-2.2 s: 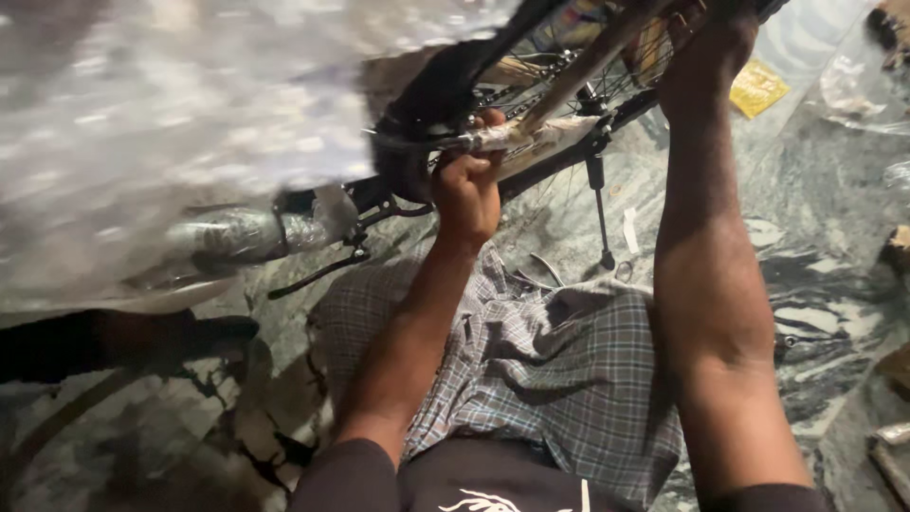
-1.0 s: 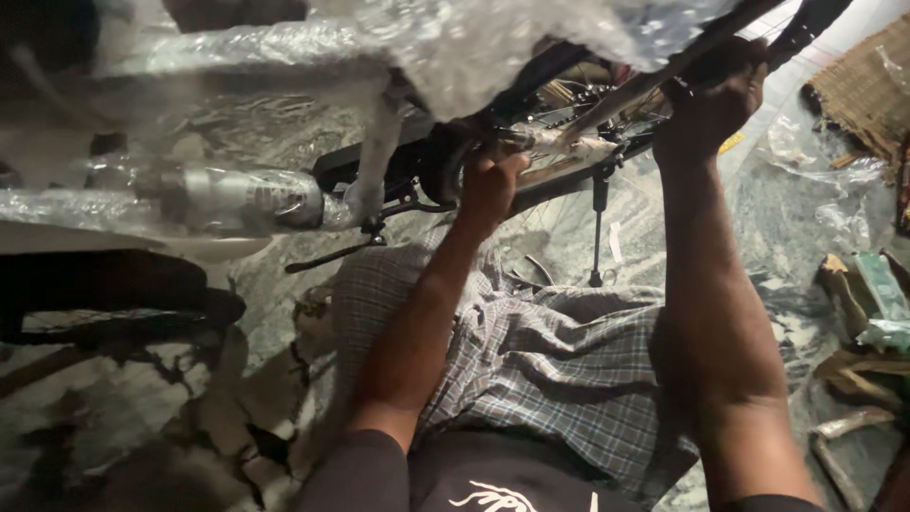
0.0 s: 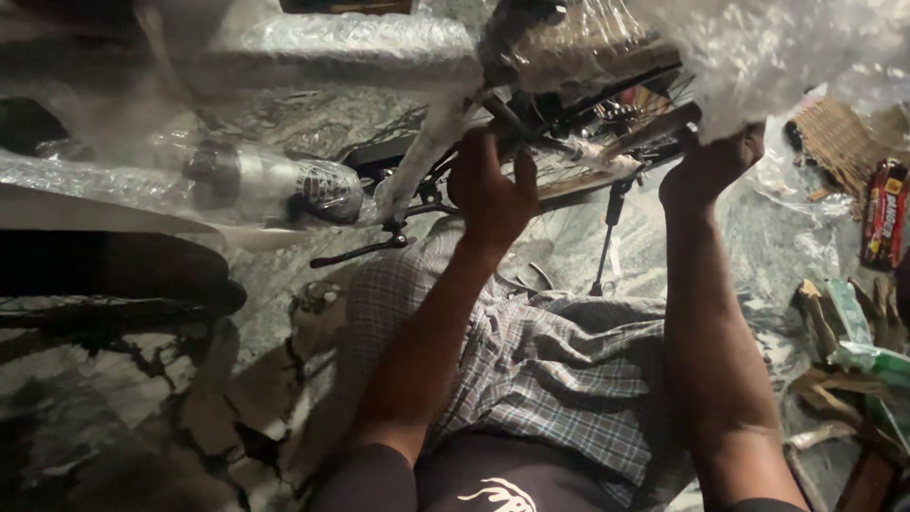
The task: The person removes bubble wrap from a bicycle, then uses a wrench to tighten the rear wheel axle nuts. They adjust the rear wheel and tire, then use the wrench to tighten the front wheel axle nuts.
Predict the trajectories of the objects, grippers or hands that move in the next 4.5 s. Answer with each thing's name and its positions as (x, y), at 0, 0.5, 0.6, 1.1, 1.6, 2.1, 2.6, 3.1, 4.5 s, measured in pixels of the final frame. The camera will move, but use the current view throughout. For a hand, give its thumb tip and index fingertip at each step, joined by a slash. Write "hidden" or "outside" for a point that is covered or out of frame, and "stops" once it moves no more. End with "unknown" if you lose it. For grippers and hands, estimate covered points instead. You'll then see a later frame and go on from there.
black spoked rear bicycle wheel: (604, 135) (586, 156) (570, 168) (465, 180) stops
left hand: (524, 154)/(503, 138) (523, 159)/(535, 157) (550, 179)/(542, 159) (538, 179)/(538, 166) (524, 156)/(528, 169) (553, 190)/(547, 162) (561, 184)/(554, 158) (550, 191)/(545, 165) (541, 190)/(532, 167)
right hand: (680, 113)/(715, 105) (656, 141)/(666, 138) (626, 159)/(634, 157) (616, 166)/(626, 162) (614, 160)/(626, 154) (598, 163)/(612, 152) (598, 166)/(614, 151) (576, 168)/(591, 148) (580, 169)/(600, 138)

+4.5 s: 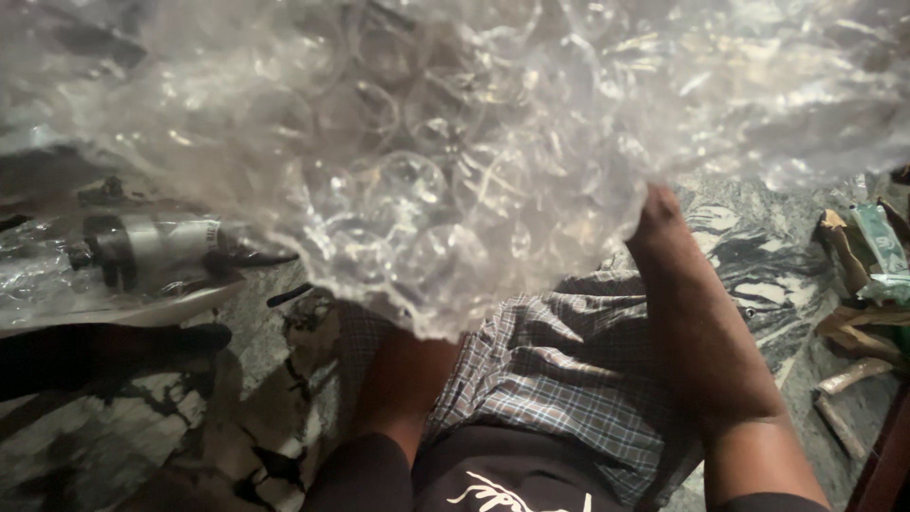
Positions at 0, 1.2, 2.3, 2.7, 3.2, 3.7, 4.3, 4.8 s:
left hand: (517, 180)/(505, 157) (501, 197)/(486, 176) (518, 161)/(502, 141) (522, 157)/(504, 136) (539, 153)/(518, 131) (539, 155)/(525, 137) (535, 157)/(529, 139) (539, 146)/(529, 127)
right hand: (551, 154)/(567, 118) (542, 183)/(558, 137) (546, 158)/(570, 102) (545, 165)/(570, 106) (537, 139)/(578, 78) (549, 121)/(561, 109) (577, 113)/(574, 121) (565, 186)/(604, 94)

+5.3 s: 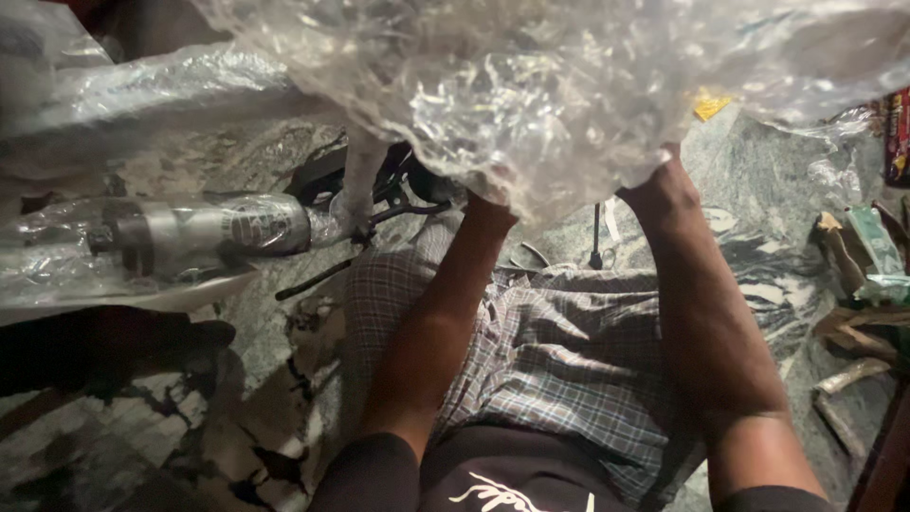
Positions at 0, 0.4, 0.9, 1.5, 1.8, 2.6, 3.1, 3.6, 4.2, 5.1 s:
left hand: (533, 136)/(519, 113) (533, 135)/(517, 111) (532, 135)/(514, 107) (525, 134)/(502, 105) (519, 137)/(496, 109) (471, 124)/(502, 108) (541, 140)/(523, 129) (520, 152)/(520, 142) (539, 146)/(528, 120) (543, 149)/(557, 140)
right hand: (570, 157)/(606, 71) (575, 153)/(604, 73) (605, 168)/(637, 87) (581, 162)/(599, 115) (597, 146)/(605, 141) (550, 125)/(551, 123) (559, 124)/(568, 116) (547, 146)/(550, 115) (563, 131)/(554, 134) (580, 127)/(585, 119)

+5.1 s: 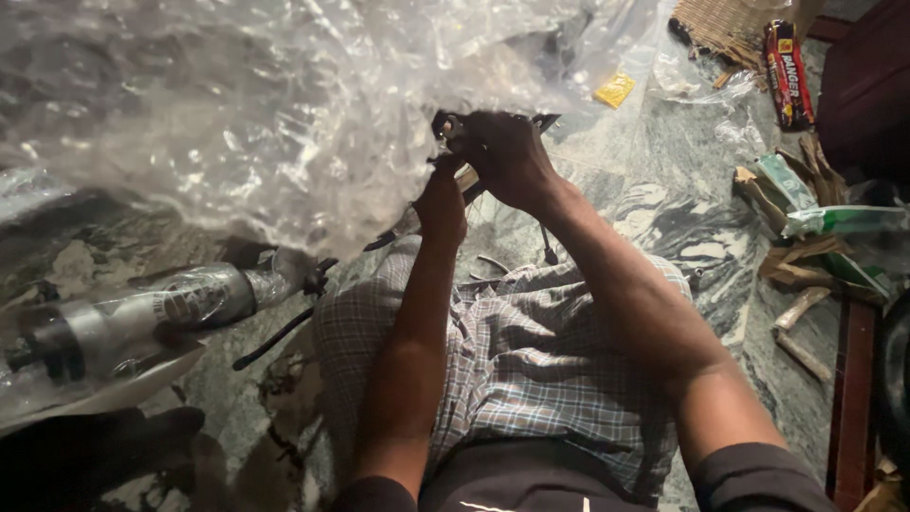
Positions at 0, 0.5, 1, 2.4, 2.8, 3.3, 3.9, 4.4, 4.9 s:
small metal wrench: (449, 127) (454, 128) (448, 126) hidden hidden hidden (393, 126) (386, 159) (390, 158)
black spoked rear bicycle wheel: (476, 164) hidden hidden (495, 134) (490, 132) (483, 131) (338, 152) stops
left hand: (447, 164)/(459, 152) (457, 148)/(448, 136) (460, 144)/(452, 136) (464, 177)/(459, 166) (458, 172)/(463, 162) (445, 160)/(451, 152) (425, 141)/(437, 163) (431, 142)/(436, 146) (437, 146)/(439, 146)
right hand: (455, 141)/(459, 132) (456, 140)/(459, 136) (452, 138)/(458, 139) (596, 40)/(591, 22) (578, 38)/(571, 33) (611, 26)/(615, 14) (407, 138)/(391, 119) (391, 132)/(387, 137) (406, 141)/(391, 140)

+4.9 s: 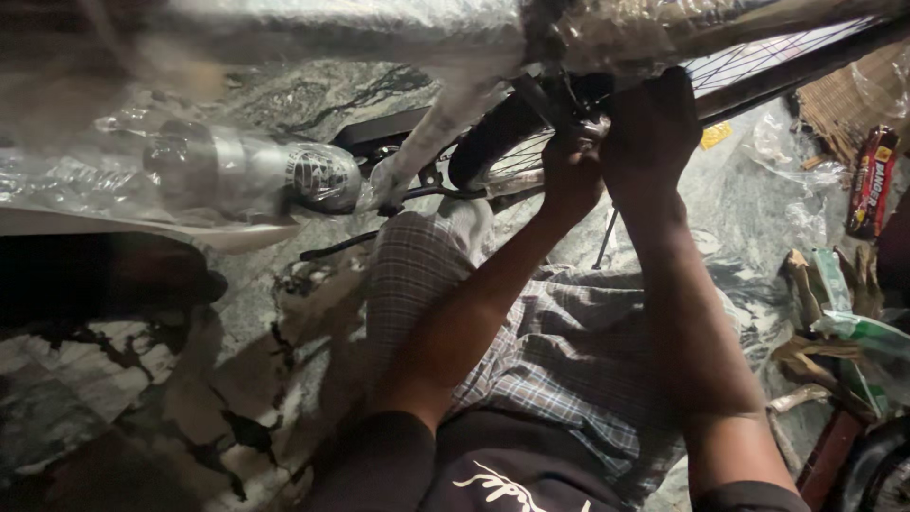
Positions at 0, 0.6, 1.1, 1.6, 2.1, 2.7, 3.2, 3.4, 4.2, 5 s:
small metal wrench: (597, 127) (590, 133) (568, 112) (589, 126) (595, 127) (608, 122) (636, 84) (633, 93) (645, 103) hidden
left hand: (602, 137)/(602, 137) (593, 143)/(599, 141) (601, 150)/(595, 135) (603, 143)/(600, 140) (599, 131)/(601, 139) (616, 144)/(618, 130) (591, 120)/(598, 86) (597, 102)/(586, 64) (579, 74)/(559, 31) (578, 60)/(556, 42)
right hand: (622, 118)/(616, 111) (613, 108)/(611, 111) (600, 135)/(590, 106) (618, 107)/(610, 89) (618, 101)/(609, 99) (634, 94)/(627, 78) (646, 114)/(649, 87) (649, 121)/(652, 98) (661, 123)/(665, 108) (628, 64)/(626, 41)

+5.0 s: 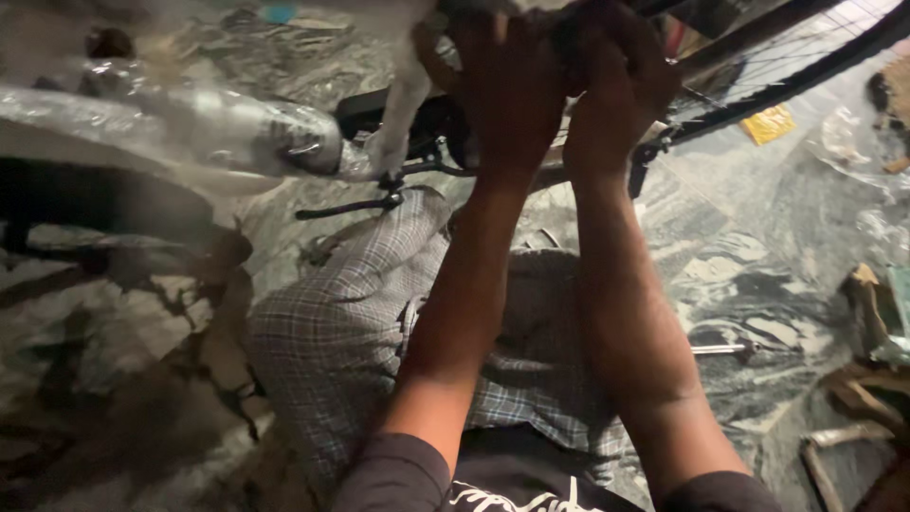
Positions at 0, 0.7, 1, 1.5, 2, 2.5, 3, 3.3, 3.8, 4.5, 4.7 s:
small metal wrench: hidden hidden (610, 60) (596, 61) (604, 71) (603, 68) (593, 77) (574, 71) (584, 75) (593, 63) (596, 68)
left hand: (548, 39)/(524, 22) (575, 33)/outside (570, 86)/(560, 50) (549, 111)/(507, 73) (585, 63)/(567, 82) (586, 68)/(554, 89) (579, 67)/(558, 76) (580, 73)/(551, 95) (579, 83)/(548, 96) (590, 88)/(561, 74) (588, 88)/(560, 71)
right hand: (596, 41)/(592, 17) (640, 77)/(640, 75) (626, 69)/(616, 56) (606, 82)/(602, 67) (619, 82)/(611, 69) (615, 84)/(615, 62) (593, 91)/(601, 63) (577, 95)/(578, 60) (599, 87)/(600, 61) (611, 89)/(614, 73) (617, 79)/(613, 66)

